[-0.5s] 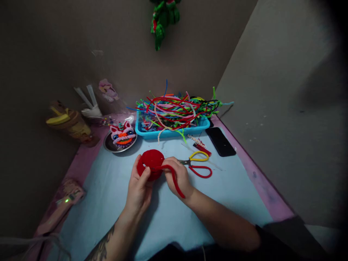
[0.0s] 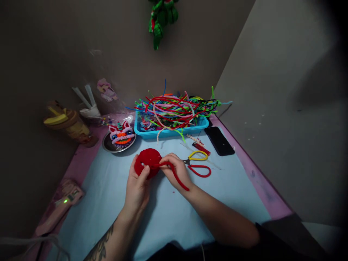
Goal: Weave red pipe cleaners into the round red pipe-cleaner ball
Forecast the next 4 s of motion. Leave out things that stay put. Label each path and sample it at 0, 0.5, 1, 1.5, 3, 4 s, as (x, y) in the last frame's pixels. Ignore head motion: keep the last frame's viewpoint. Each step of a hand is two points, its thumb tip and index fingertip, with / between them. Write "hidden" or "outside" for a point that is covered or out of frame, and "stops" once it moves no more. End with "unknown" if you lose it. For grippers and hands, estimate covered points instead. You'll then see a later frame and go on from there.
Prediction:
red pipe cleaner: (175, 173) (172, 182) (158, 181) (167, 179) (165, 178) (165, 170)
right hand: (160, 165)/(160, 165) (162, 171)/(156, 170) (159, 168)/(154, 169) (161, 164)/(159, 168) (162, 160)/(156, 165) (163, 161)/(161, 160)

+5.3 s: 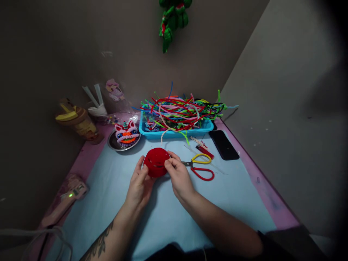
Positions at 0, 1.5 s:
left hand: (149, 164)/(145, 156) (143, 160)/(144, 151)

